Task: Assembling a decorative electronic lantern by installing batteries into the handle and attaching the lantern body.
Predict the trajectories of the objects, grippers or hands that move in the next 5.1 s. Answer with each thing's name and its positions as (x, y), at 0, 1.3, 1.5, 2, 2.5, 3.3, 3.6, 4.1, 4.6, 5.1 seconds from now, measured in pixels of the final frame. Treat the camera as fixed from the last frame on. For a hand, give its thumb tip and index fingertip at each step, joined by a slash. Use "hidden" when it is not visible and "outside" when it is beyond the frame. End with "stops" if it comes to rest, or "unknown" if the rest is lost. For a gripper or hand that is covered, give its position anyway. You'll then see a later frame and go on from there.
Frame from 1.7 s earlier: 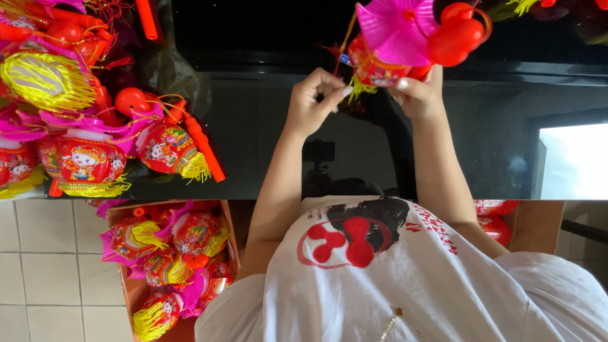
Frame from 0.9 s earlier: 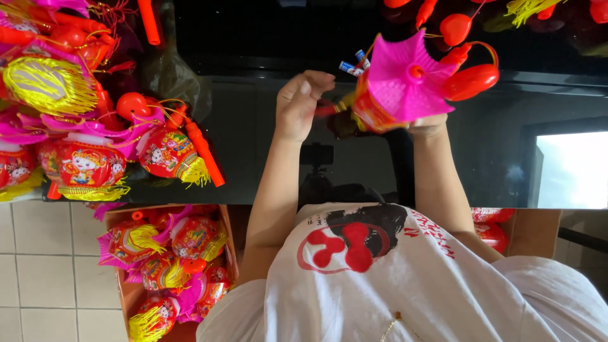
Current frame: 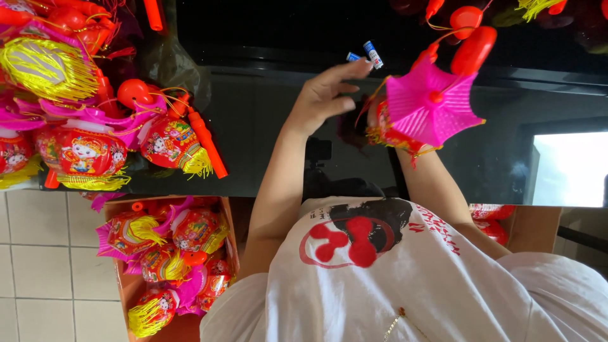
red toy lantern with pink roof and yellow tassel: (418, 112) (342, 51) (332, 48) stops
red plastic lantern handle tube: (427, 55) (412, 66) (408, 68) (402, 68) (407, 66) stops
left hand: (356, 100)/(362, 68) (345, 91)/(335, 58) (334, 83)/(320, 45) (328, 66)/(316, 46) (328, 68)/(314, 47) (331, 73)/(316, 47) stops
right hand: (375, 103)/(371, 65) (378, 75)/(377, 71) (377, 73)/(379, 74) (414, 64)/(383, 57) (413, 64)/(392, 68) (417, 62)/(396, 70) (417, 63)/(397, 74) stops

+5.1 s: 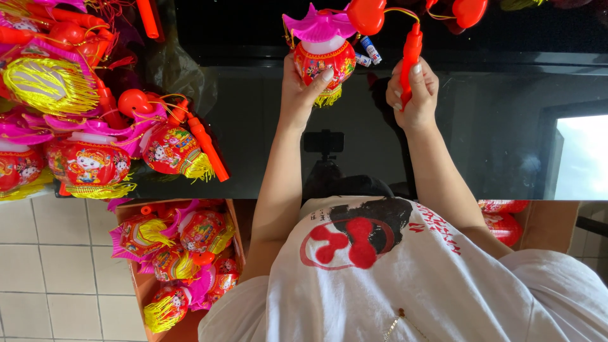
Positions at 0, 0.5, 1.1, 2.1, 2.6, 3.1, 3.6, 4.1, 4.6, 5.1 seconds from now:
red toy lantern with pink roof and yellow tassel: (323, 53) (322, 54) (327, 69) (353, 146) (313, 104) (291, 97) stops
red plastic lantern handle tube: (410, 65) (408, 66) (428, 60) (418, 135) (382, 91) (377, 99) (379, 92) (381, 96) (379, 95) (371, 91)
left hand: (327, 75)/(312, 50) (327, 75)/(312, 50) (318, 80)/(316, 54) (348, 159)/(328, 84) (317, 111)/(293, 99) (378, 99)/(370, 69) (361, 79)/(364, 64) (356, 79)/(359, 68) (354, 77)/(357, 67) (340, 67)/(348, 64)
right hand: (415, 64)/(396, 75) (413, 65)/(395, 79) (442, 51)/(413, 35) (415, 148)/(414, 120) (391, 88)/(371, 82) (385, 106)/(379, 85) (391, 109)/(396, 92) (390, 118)/(403, 92) (399, 114)/(399, 94) (389, 113)/(398, 106)

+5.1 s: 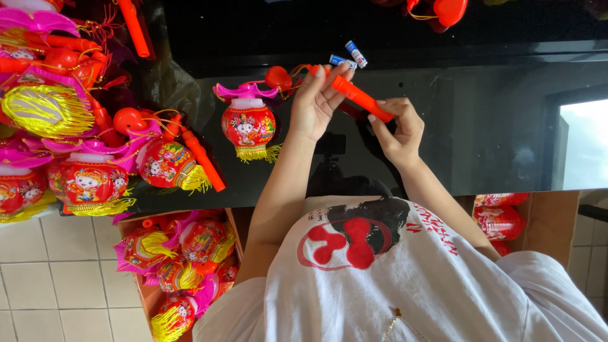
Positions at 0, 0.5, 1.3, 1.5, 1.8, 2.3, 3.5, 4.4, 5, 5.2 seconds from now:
red toy lantern with pink roof and yellow tassel: (248, 121) (240, 124) (225, 127) stops
red plastic lantern handle tube: (355, 94) (312, 74) (326, 78) (330, 79) (328, 77) (330, 79) (331, 88) (336, 90) (335, 87) (342, 92)
blue and white AA battery: (342, 62) (342, 62) (345, 74) (342, 75) hidden hidden hidden hidden hidden hidden
blue and white AA battery: (356, 53) (356, 53) (356, 53) (356, 53) (355, 52) (349, 69) hidden hidden hidden hidden
left hand: (323, 73)/(330, 69) (317, 76)/(304, 73) (333, 85)/(316, 85) (336, 85)/(318, 85) (335, 84)/(312, 83) (338, 88)/(318, 86) (306, 69)/(316, 54) (317, 74)/(318, 58) (321, 73)/(322, 59) (323, 73)/(322, 60)
right hand: (374, 114)/(382, 107) (359, 86)/(358, 76) (356, 71)/(350, 60) (342, 81)/(340, 55) (350, 59)/(354, 30) (355, 69)/(345, 54) (345, 105)/(343, 84) (344, 108)/(346, 93) (346, 104)/(348, 101) (340, 107)/(354, 101)

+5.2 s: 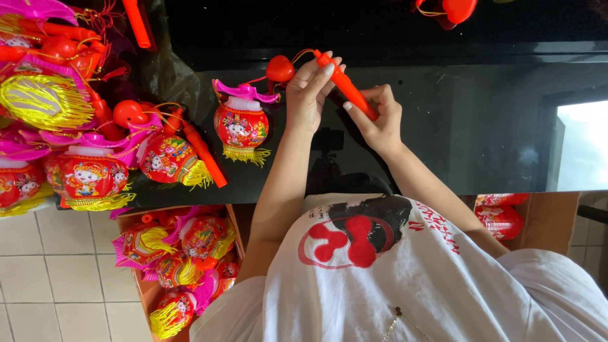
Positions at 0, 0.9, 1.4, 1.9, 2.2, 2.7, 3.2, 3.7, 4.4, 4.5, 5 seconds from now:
red plastic lantern handle tube: (349, 88) (353, 88) (353, 88) (354, 88) (355, 89) (351, 91) (356, 100) stops
left hand: (330, 69)/(329, 55) (338, 75)/(341, 60) (338, 76)/(340, 60) (342, 80)/(345, 65) (344, 81)/(344, 69) (344, 84)/(343, 74) (350, 81)/(349, 66) (353, 81)/(354, 69) (349, 81)/(356, 71) stops
right hand: (347, 104)/(361, 99) (348, 102)/(362, 97) (351, 98)/(357, 90) (361, 95)/(352, 98) (351, 100)/(356, 90) (350, 102)/(348, 94) (360, 97)/(347, 91) (366, 91)/(342, 94) (353, 100)/(338, 99) stops

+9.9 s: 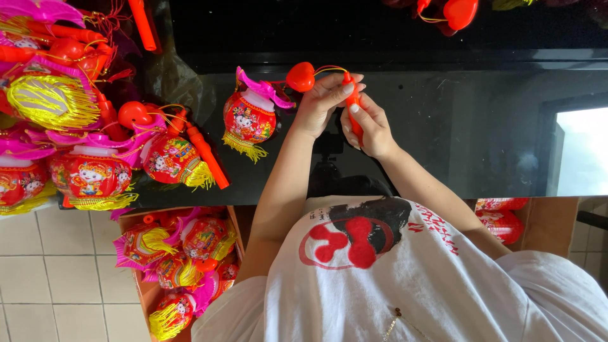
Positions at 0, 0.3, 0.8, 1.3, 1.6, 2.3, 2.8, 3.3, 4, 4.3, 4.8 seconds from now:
red plastic lantern handle tube: (354, 105) (353, 105) (352, 104) (344, 91) (357, 89) (353, 89) (351, 89) (348, 86) (355, 86) (338, 99) (329, 121)
left hand: (353, 85)/(361, 73) (352, 86)/(361, 73) (350, 85)/(358, 73) (324, 77)/(331, 60) (327, 74)/(335, 61) (320, 68)/(330, 56) (318, 68)/(328, 56) (317, 68)/(326, 56) (318, 67)/(328, 56) (303, 60)/(317, 55) (305, 61)/(321, 57)
right hand: (355, 103)/(340, 107) (355, 103)/(340, 108) (355, 102)/(341, 108) (368, 102)/(349, 102) (368, 105)/(376, 90) (370, 109)/(371, 104) (374, 106)/(371, 95) (374, 103)/(369, 101) (373, 101)/(376, 92) (348, 120)/(348, 121) (333, 136)/(329, 128)

